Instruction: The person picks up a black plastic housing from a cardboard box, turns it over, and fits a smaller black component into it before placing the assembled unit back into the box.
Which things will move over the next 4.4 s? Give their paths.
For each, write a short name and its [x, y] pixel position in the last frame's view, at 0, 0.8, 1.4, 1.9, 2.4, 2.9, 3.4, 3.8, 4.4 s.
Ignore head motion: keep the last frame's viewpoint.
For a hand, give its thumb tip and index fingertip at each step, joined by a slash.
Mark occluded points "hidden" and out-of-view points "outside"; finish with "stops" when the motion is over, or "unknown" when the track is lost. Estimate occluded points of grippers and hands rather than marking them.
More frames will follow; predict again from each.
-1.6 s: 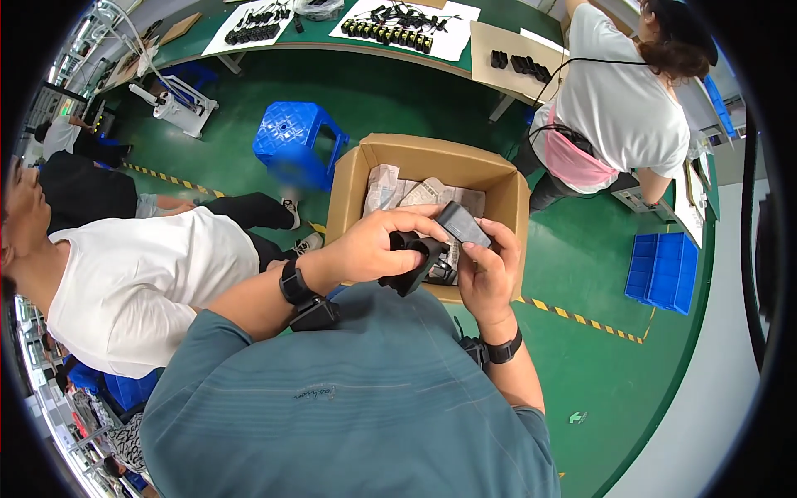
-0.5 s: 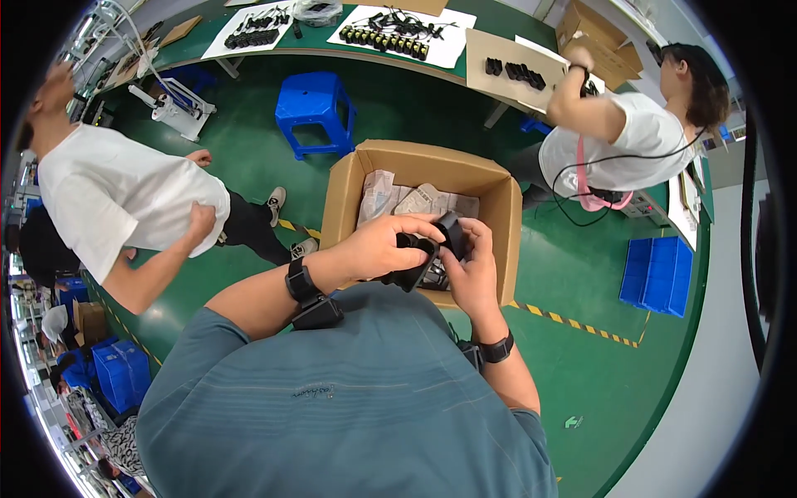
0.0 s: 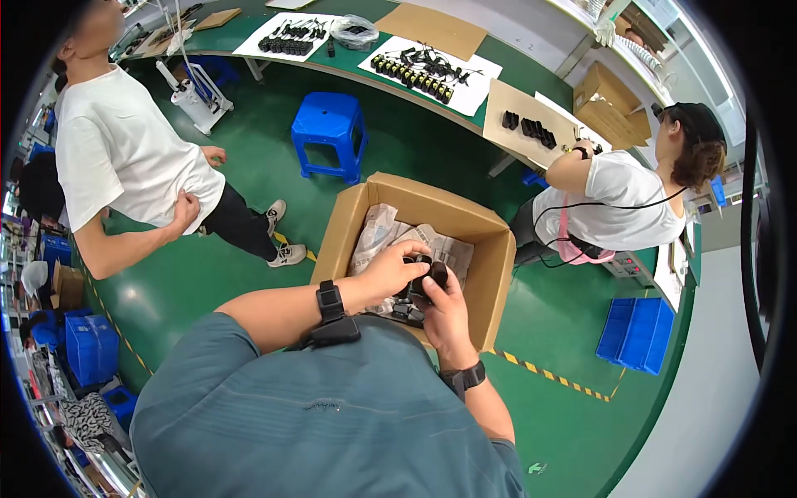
black plastic housing: [436, 278] [447, 250] [489, 137] hidden hidden hidden hidden hidden hidden
bunch of black plastic housings: [417, 270] [429, 202] [467, 109] [472, 97] stops
left hand: [426, 266]/[429, 252] [416, 220]/[417, 211] [363, 232]/[354, 202] stops
right hand: [429, 280]/[433, 263] [424, 255]/[434, 237] [474, 134]/[478, 132] [457, 222]/[458, 220] [417, 308]/[412, 306] [394, 272]/[393, 270] [358, 291]/[358, 287] [362, 298]/[363, 290] [379, 293]/[379, 287]

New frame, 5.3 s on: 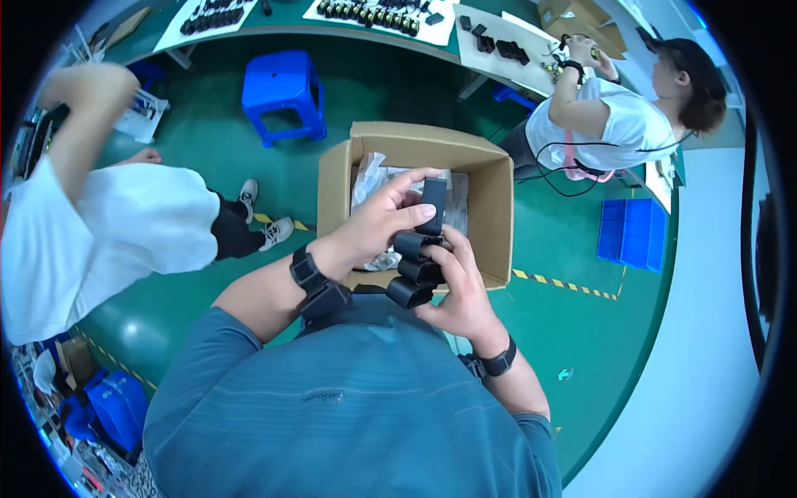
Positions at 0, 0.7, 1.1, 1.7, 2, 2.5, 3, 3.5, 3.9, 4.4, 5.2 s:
pair of black plastic housings: [431, 207] [361, 209] [345, 220] [358, 240] [353, 244] [359, 256] [322, 230] [311, 250] [310, 240] [335, 234] [364, 252]
stack of black plastic housings: [415, 268] [373, 300] [365, 307] [375, 318] [372, 324] [373, 335] [374, 332] [373, 319] [366, 314] [378, 306] [421, 296]
left hand: [433, 210]/[440, 180] [367, 238]/[344, 166] [360, 251]/[326, 181] [374, 270]/[340, 198] [370, 279]/[334, 202] [373, 286]/[338, 210] [310, 210]/[344, 192] [293, 223]/[350, 196] [291, 215]/[345, 186] [328, 214]/[359, 184] [369, 242]/[377, 218]
right hand: [420, 298]/[424, 250] [375, 329]/[379, 280] [372, 334]/[371, 285] [373, 343]/[380, 294] [378, 349]/[378, 307] [373, 354]/[385, 317] [374, 352]/[380, 318] [375, 343]/[379, 305] [373, 339]/[371, 297] [377, 340]/[384, 287] [400, 337]/[396, 262]

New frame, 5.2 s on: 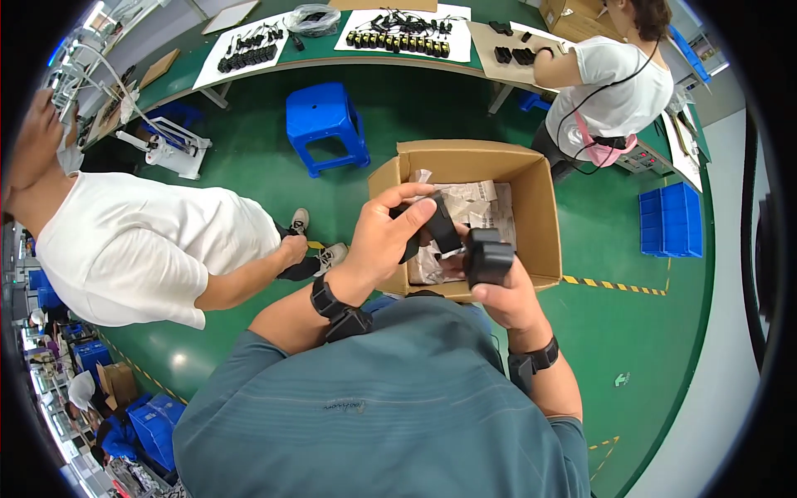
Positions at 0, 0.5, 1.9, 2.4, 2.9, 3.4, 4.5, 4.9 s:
pair of black plastic housings: [432, 224] [437, 202] [430, 195] [440, 200] [447, 199] [447, 195] [447, 209] [447, 206]
stack of black plastic housings: [487, 258] [531, 227] [492, 205] [490, 216] [504, 211] [512, 203] [452, 266] [451, 261]
left hand: [437, 212]/[440, 196] [468, 195]/[458, 174] [427, 178]/[424, 163] [425, 181]/[426, 170] [447, 179]/[443, 169] [446, 174]/[445, 161] [435, 206]/[436, 172] [435, 206]/[435, 171]
right hand: [472, 295]/[460, 234] [537, 253]/[494, 206] [486, 232]/[463, 185] [485, 236]/[466, 197] [502, 230]/[480, 194] [510, 223]/[481, 184] [467, 273]/[464, 230] [467, 271]/[461, 226]

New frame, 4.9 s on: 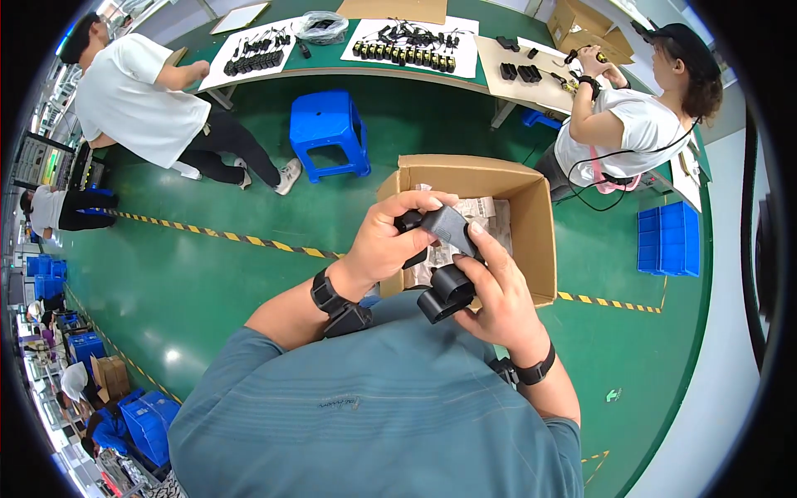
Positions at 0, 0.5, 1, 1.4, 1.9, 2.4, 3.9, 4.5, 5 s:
pair of black plastic housings: [446, 229] [426, 235] [462, 89] [489, 51] stops
stack of black plastic housings: [446, 293] [475, 268] [517, 289] [510, 263] [459, 235] [398, 254] [457, 262] [429, 276] [434, 265]
left hand: [433, 239]/[436, 206] [428, 213]/[435, 206] [466, 67]/[475, 74] [470, 160]/[466, 170] [464, 242]/[470, 211] [387, 266]/[392, 228] [421, 289]/[433, 237] [399, 304]/[416, 267] [431, 286]/[434, 246]
right hand: [461, 301]/[458, 261] [460, 299]/[469, 251] [505, 304]/[514, 277] [506, 281]/[511, 258] [462, 254]/[473, 216] [405, 277]/[425, 234] [453, 284]/[476, 255] [423, 298]/[445, 270] [438, 294]/[450, 260]

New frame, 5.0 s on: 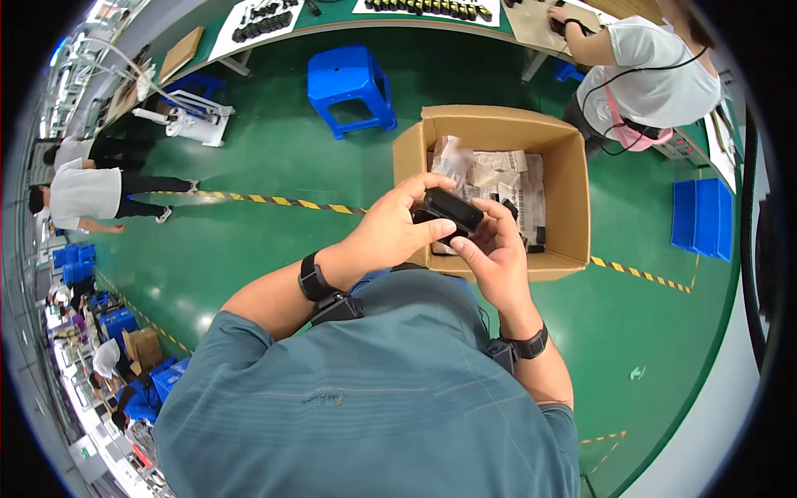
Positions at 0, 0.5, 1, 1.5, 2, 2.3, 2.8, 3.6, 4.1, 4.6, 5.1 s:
stack of black plastic housings: [452, 212] [426, 206] [305, 157] [254, 126] [446, 124] [497, 209] hidden hidden hidden hidden hidden
black plastic housing: [432, 224] [408, 214] [287, 157] [239, 134] [273, 51] [336, 5] [381, 3] outside outside [474, 43] hidden
left hand: [448, 235]/[451, 191] [408, 229]/[415, 189] [270, 170]/[284, 143] [226, 150]/[235, 124] [274, 70]/[282, 40] [338, 26]/outside [375, 3]/outside outside outside [325, 41]/[329, 33] [279, 91]/[278, 93]
right hand: [457, 245]/[470, 207] [447, 201]/[429, 198] [319, 148]/[298, 157] [262, 116]/[250, 127] [455, 129]/[451, 132] [502, 212]/[499, 215] [412, 13]/[410, 13] outside [385, 4]/[386, 5] [481, 43]/[478, 47] [408, 59]/[410, 64]

